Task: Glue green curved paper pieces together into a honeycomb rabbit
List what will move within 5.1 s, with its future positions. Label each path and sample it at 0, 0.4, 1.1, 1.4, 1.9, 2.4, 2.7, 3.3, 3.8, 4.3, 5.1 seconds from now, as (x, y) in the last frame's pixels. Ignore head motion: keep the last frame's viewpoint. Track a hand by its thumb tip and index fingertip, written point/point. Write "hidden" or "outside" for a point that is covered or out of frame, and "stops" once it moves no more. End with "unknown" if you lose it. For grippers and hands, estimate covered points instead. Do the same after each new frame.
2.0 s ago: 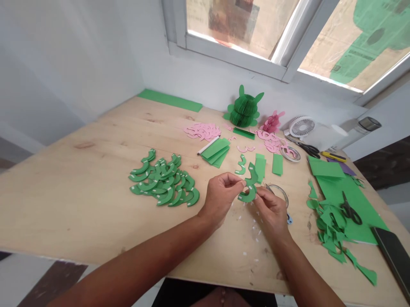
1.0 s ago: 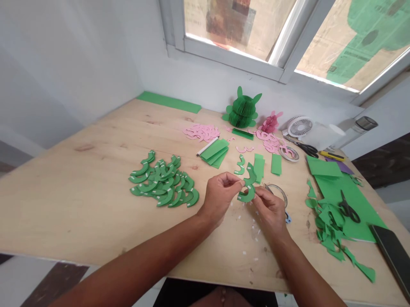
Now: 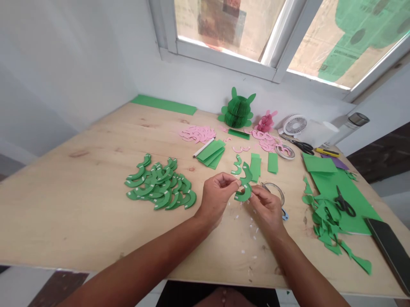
green curved paper cutout: (245, 182) (245, 182) (247, 183) (251, 188) (252, 189) (253, 190) stops
left hand: (243, 182)/(239, 185) (243, 182)/(235, 181) (245, 184)/(238, 181) (249, 189)/(244, 185) (250, 195)/(253, 186) (249, 194)/(254, 189) (248, 194)/(252, 190) (249, 186)/(249, 186) (251, 193)/(249, 197) (249, 194)/(246, 197) (250, 196)/(246, 199)
right hand: (249, 194)/(241, 191) (249, 194)/(241, 192) (257, 191)/(248, 190) (250, 192)/(247, 199) (253, 191)/(252, 199) (254, 192)/(252, 200) (255, 193)/(253, 201) (254, 193)/(249, 198) (252, 193)/(248, 198) (251, 192)/(249, 193) (255, 191)/(254, 191)

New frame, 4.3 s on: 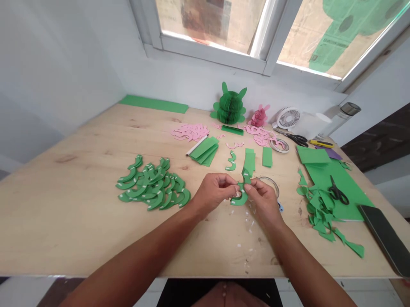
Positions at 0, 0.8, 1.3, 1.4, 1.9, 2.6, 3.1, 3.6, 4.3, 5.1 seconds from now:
green curved paper cutout: (243, 185) (245, 187) (244, 188) (244, 188) (245, 190) (248, 195) (249, 198) (245, 190) (243, 184) (241, 180)
left hand: (242, 189)/(239, 192) (243, 191)/(239, 194) (246, 188)/(242, 192) (245, 189)/(242, 193) (245, 192)/(242, 196) (245, 197)/(243, 203) (245, 200)/(245, 205) (246, 190)/(242, 195) (241, 183)/(240, 190) (240, 182)/(238, 185)
right hand: (244, 186)/(242, 188) (247, 185)/(247, 186) (246, 185)/(245, 187) (246, 185)/(245, 187) (247, 184)/(246, 187) (250, 182)/(249, 188) (251, 182)/(249, 189) (254, 180)/(247, 185) (246, 185)/(246, 191) (244, 187)/(243, 191)

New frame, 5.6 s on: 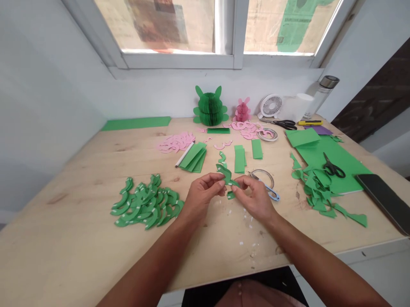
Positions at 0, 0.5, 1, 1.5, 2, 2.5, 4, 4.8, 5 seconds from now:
left hand: (226, 183)/(224, 179) (232, 187)/(229, 185) (233, 187)/(231, 190) (231, 185)/(229, 187) (227, 182)/(225, 184) (227, 181)/(224, 183) (236, 192)/(233, 195) (228, 182)/(222, 176) (226, 181)/(220, 177)
right hand: (233, 188)/(232, 190) (235, 190)/(231, 183) (234, 190)/(229, 183) (233, 190)/(229, 182) (233, 185)/(227, 182) (233, 182)/(233, 188) stops

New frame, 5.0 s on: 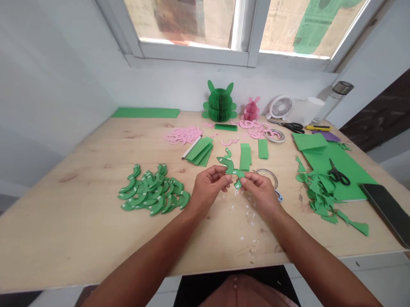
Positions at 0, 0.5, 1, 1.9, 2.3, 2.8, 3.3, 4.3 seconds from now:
green curved paper cutout: (233, 171) (231, 172) (228, 172) (227, 172) (224, 170) (225, 172) stops
left hand: (234, 177)/(227, 172) (233, 176)/(227, 175) (235, 177)/(230, 179) (239, 184)/(235, 186) (236, 182)/(233, 183) (237, 183)/(235, 185) stops

